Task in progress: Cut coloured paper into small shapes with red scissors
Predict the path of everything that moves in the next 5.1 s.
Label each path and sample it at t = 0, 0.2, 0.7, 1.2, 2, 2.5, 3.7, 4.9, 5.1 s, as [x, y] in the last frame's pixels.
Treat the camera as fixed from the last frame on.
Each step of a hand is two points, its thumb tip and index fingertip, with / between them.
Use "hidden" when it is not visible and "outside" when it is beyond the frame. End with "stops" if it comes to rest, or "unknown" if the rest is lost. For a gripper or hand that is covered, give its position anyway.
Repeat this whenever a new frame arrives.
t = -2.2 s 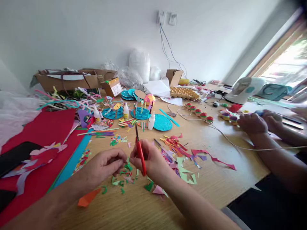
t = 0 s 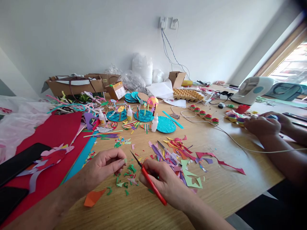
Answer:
red-handled scissors: [146, 174] [145, 161] [136, 157] [153, 144] [158, 140] [158, 140] [167, 135] [153, 145] [152, 146]
tiny light green paper piece: [125, 161] [127, 162] [129, 163] [120, 139] [119, 139] [120, 139] hidden hidden hidden
dark green paper piece: [151, 190] [151, 190] [151, 190] [151, 190] [151, 190] [151, 190] [151, 190] [142, 153] [138, 159]
left hand: [125, 161]/[123, 169] [128, 164]/[126, 170] [126, 164]/[128, 170] [122, 144]/[120, 144] [119, 143]/[118, 143] [120, 144]/[120, 140] [155, 170]/[158, 168] [144, 159]/[143, 155] [143, 159]/[142, 160]
right hand: [136, 177]/[148, 183] [129, 176]/[142, 166] [135, 163]/[137, 163] [145, 148]/[148, 147] [148, 144]/[153, 144] [149, 145]/[153, 144] [157, 138]/[161, 138] [143, 154]/[148, 150] [141, 156]/[146, 151]

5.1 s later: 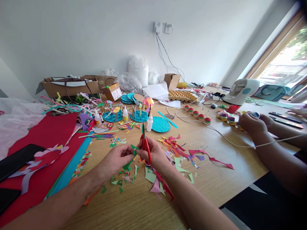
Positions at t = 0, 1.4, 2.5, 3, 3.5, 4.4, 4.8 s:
red-handled scissors: [145, 143] [143, 168] [138, 184] [144, 166] [139, 153] [146, 183] [145, 183]
dark green paper piece: [131, 155] [113, 153] [110, 159] [115, 168] [127, 168] stops
left hand: [137, 156]/[136, 157] [123, 156]/[125, 157] [121, 165]/[121, 168] [120, 179]/[120, 181] [129, 181]/[133, 183] [130, 165]/[126, 176] [131, 168]/[127, 177]
right hand: [134, 153]/[140, 148] [136, 167]/[142, 175] [132, 184]/[143, 193] [132, 176]/[140, 174] [124, 164]/[133, 158] [140, 181]/[147, 191] [141, 182]/[148, 193]

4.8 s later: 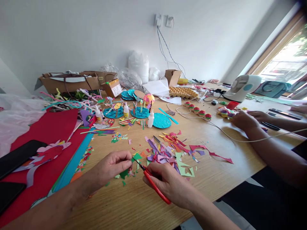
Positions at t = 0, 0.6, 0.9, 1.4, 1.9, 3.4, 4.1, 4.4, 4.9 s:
red-handled scissors: [148, 176] [157, 179] [159, 180] [150, 179] [145, 180] [144, 185] [159, 198] [158, 190] [143, 154]
dark green paper piece: [130, 163] [138, 166] [138, 158] [137, 158] [131, 164] [129, 168] [134, 174] [131, 170] [134, 162]
left hand: [135, 162]/[130, 171] [140, 169]/[135, 171] [140, 164]/[138, 162] [138, 163]/[135, 161] [132, 167]/[129, 165] [131, 171]/[129, 164] [135, 176]/[135, 171] [133, 171]/[132, 169] [137, 160]/[132, 159]
right hand: [144, 175]/[151, 185] [151, 177]/[159, 188] [154, 176]/[162, 187] [146, 175]/[151, 184] [141, 178]/[149, 188] [143, 182]/[149, 191] [158, 194]/[163, 203] [155, 187]/[165, 199] [137, 164]/[139, 160]

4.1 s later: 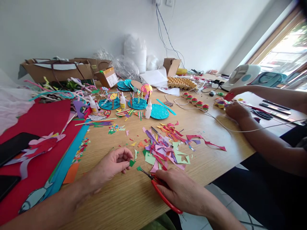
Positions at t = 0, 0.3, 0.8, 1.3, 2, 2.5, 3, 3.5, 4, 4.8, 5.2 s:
red-handled scissors: [156, 184] [156, 177] [141, 144] [138, 147] [137, 159] [136, 160] [138, 163] [139, 167] [138, 166] [138, 166] [136, 163]
dark green paper piece: [132, 163] [129, 160] [131, 152] [127, 145] [125, 144] [124, 144] [125, 146] [125, 150] [125, 150] [122, 150] [118, 147]
left hand: [133, 165]/[133, 160] [130, 160]/[130, 158] [135, 150]/[129, 149] [128, 146]/[128, 149] [126, 145]/[126, 145] [128, 146]/[126, 148] [126, 148]/[126, 151] [125, 150]/[124, 153] [123, 150]/[123, 153] [123, 150]/[123, 153] [122, 148]/[118, 150]
right hand: [156, 181]/[160, 188] [153, 174]/[162, 184] [135, 153]/[136, 150] [131, 152]/[138, 152] [134, 158]/[141, 163] [133, 159]/[139, 163] [135, 162]/[142, 168] [137, 165]/[145, 171] [136, 165]/[143, 170] [135, 164]/[144, 171] [132, 163]/[141, 168]

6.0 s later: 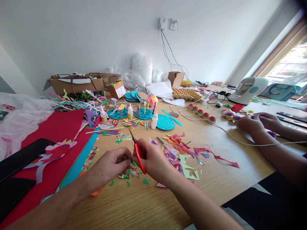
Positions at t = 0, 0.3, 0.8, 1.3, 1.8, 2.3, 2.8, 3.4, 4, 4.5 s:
red-handled scissors: [137, 150] [146, 145] [143, 171] [141, 171] [142, 173] stops
dark green paper piece: [132, 160] [132, 154] [129, 151] [130, 153] [130, 154] stops
left hand: [132, 163]/[133, 163] [136, 155]/[134, 163] [129, 151]/[129, 159] [130, 154]/[131, 162] [130, 155]/[130, 162] [128, 156]/[128, 161] [128, 157]/[127, 164] [128, 156]/[126, 160] [129, 158]/[128, 165] [130, 158]/[127, 162]
right hand: [134, 159]/[136, 156] [133, 153]/[140, 149] [140, 169]/[147, 174] [137, 169]/[144, 174] [140, 171]/[149, 177] [140, 173]/[149, 180] stops

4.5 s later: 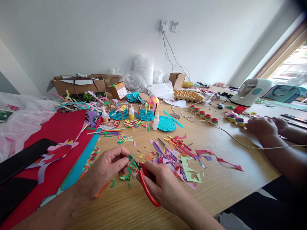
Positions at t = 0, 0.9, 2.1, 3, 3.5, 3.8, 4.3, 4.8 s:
red-handled scissors: [143, 177] [144, 178] [145, 180] [141, 185] [142, 176] [148, 166] [161, 154] [161, 155]
dark green paper piece: [130, 158] [129, 157] [129, 160] [120, 152] [121, 139] [121, 138] hidden hidden
left hand: [131, 159]/[128, 163] [129, 158]/[129, 162] [129, 160]/[127, 165] [120, 153]/[118, 155] [123, 141]/[122, 141] [122, 140]/[121, 139] [136, 164]/[140, 168] [145, 182]/[149, 185]
right hand: [140, 175]/[148, 183] [141, 176]/[149, 183] [141, 178]/[149, 186] [140, 182]/[146, 189] [141, 173]/[145, 179] [145, 166]/[151, 171] [157, 151]/[158, 163] [157, 153]/[156, 164]

